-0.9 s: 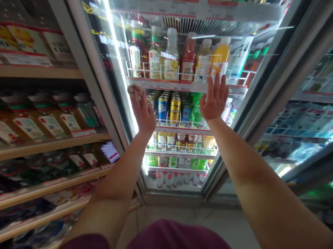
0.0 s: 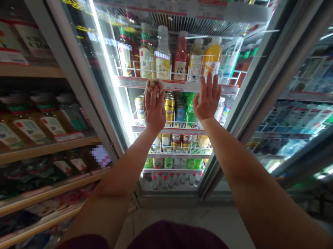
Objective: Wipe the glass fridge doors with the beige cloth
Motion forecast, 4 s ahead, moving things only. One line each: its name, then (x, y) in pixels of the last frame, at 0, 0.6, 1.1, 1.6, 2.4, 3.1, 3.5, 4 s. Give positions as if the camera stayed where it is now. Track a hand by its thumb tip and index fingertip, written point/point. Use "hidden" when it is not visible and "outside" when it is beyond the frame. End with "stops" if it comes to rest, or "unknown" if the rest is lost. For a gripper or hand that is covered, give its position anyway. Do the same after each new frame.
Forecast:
beige cloth: (155, 86) (142, 87) (121, 102) (133, 105) (165, 93) (188, 87) (187, 89) (217, 100)
left hand: (163, 106)/(165, 93) (156, 107)/(153, 93) (138, 117)/(134, 104) (148, 121)/(145, 109) (169, 110)/(173, 95) (180, 110)/(180, 89) (157, 101)/(152, 85) (156, 107)/(152, 92)
right hand: (199, 95)/(201, 78) (199, 95)/(200, 78) (199, 96)/(200, 79) (199, 96)/(200, 79) (199, 95)/(200, 78) (187, 106)/(184, 93) (187, 105)/(183, 92) (210, 114)/(209, 105)

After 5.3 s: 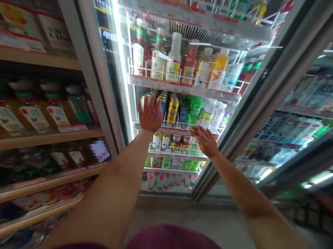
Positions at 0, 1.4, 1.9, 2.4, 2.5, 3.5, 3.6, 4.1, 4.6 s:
beige cloth: (195, 130) (206, 127) (189, 126) (207, 127) (189, 140) (197, 137) (200, 129) (193, 114) (197, 94)
right hand: (200, 136)/(194, 131) (204, 135)/(201, 128) (192, 134)/(185, 129) (205, 136)/(203, 126) (196, 146)/(188, 140) (200, 142)/(197, 134) (200, 137)/(197, 129) (195, 123)/(190, 113) (201, 104)/(192, 93)

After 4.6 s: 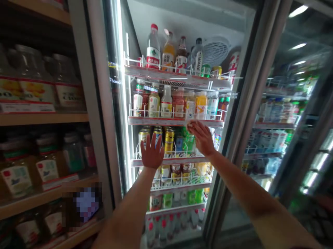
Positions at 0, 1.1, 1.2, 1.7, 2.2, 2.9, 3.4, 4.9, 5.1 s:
beige cloth: (193, 127) (212, 75) (197, 82) (191, 89) (189, 75) (147, 76) (172, 76) (236, 89) (236, 90)
left hand: (163, 146)/(161, 135) (162, 146)/(161, 136) (161, 146)/(161, 135) (159, 91)/(157, 74) (156, 91)/(153, 76) (149, 89)/(140, 75) (151, 89)/(145, 76) (155, 91)/(152, 80) (155, 91)/(152, 80)
right hand: (197, 134)/(189, 127) (208, 87)/(207, 76) (198, 92)/(195, 82) (195, 98)/(189, 88) (192, 89)/(187, 78) (153, 89)/(142, 80) (177, 90)/(169, 80) (230, 97)/(234, 86) (228, 100)/(232, 88)

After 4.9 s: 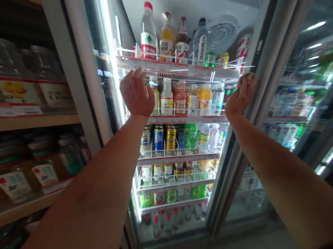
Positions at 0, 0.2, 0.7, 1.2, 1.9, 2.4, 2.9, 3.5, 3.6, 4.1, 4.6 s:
beige cloth: (247, 80) (246, 81) (235, 91) (223, 62) (178, 66) (164, 83) (164, 60) (149, 69) (152, 71) (157, 82) (154, 93)
left hand: (152, 86)/(148, 73) (152, 85)/(148, 73) (153, 86)/(149, 74) (155, 87)/(151, 76) (156, 88)/(150, 74) (154, 86)/(151, 75) (152, 86)/(147, 73) (161, 93)/(158, 71) (160, 92)/(157, 71) (160, 97)/(164, 85) (163, 111)/(163, 103)
right hand: (239, 90)/(244, 76) (236, 93)/(242, 79) (228, 103)/(228, 90) (215, 78)/(214, 63) (181, 81)/(173, 69) (175, 93)/(163, 82) (168, 80)/(156, 66) (152, 82)/(146, 55) (149, 78)/(148, 49) (206, 92)/(205, 76) (208, 93)/(205, 77)

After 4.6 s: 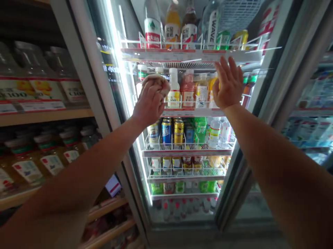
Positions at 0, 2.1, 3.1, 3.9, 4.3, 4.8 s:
beige cloth: (156, 84) (146, 28) (192, 66) (152, 73) (147, 93) (132, 88)
left hand: (166, 103)/(166, 95) (169, 60)/(170, 36) (187, 78)/(197, 65) (156, 93)/(159, 74) (149, 108)/(157, 96) (143, 105)/(137, 87)

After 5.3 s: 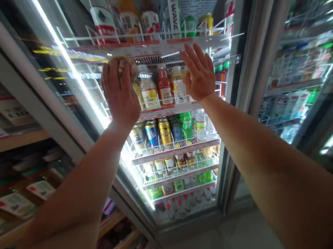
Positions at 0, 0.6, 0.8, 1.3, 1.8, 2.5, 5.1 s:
beige cloth: (123, 69) (165, 67) (156, 45) (184, 61) (184, 63) (150, 85) hidden
left hand: (141, 94)/(133, 69) (167, 82)/(169, 60) (161, 65)/(161, 43) (183, 75)/(187, 52) (136, 93)/(131, 71) (135, 97)/(131, 74) unknown
right hand: (188, 75)/(180, 53) (189, 73)/(178, 53) (189, 73)/(179, 53) (181, 77)/(183, 51) (181, 78)/(184, 50) (150, 104)/(144, 85) unknown

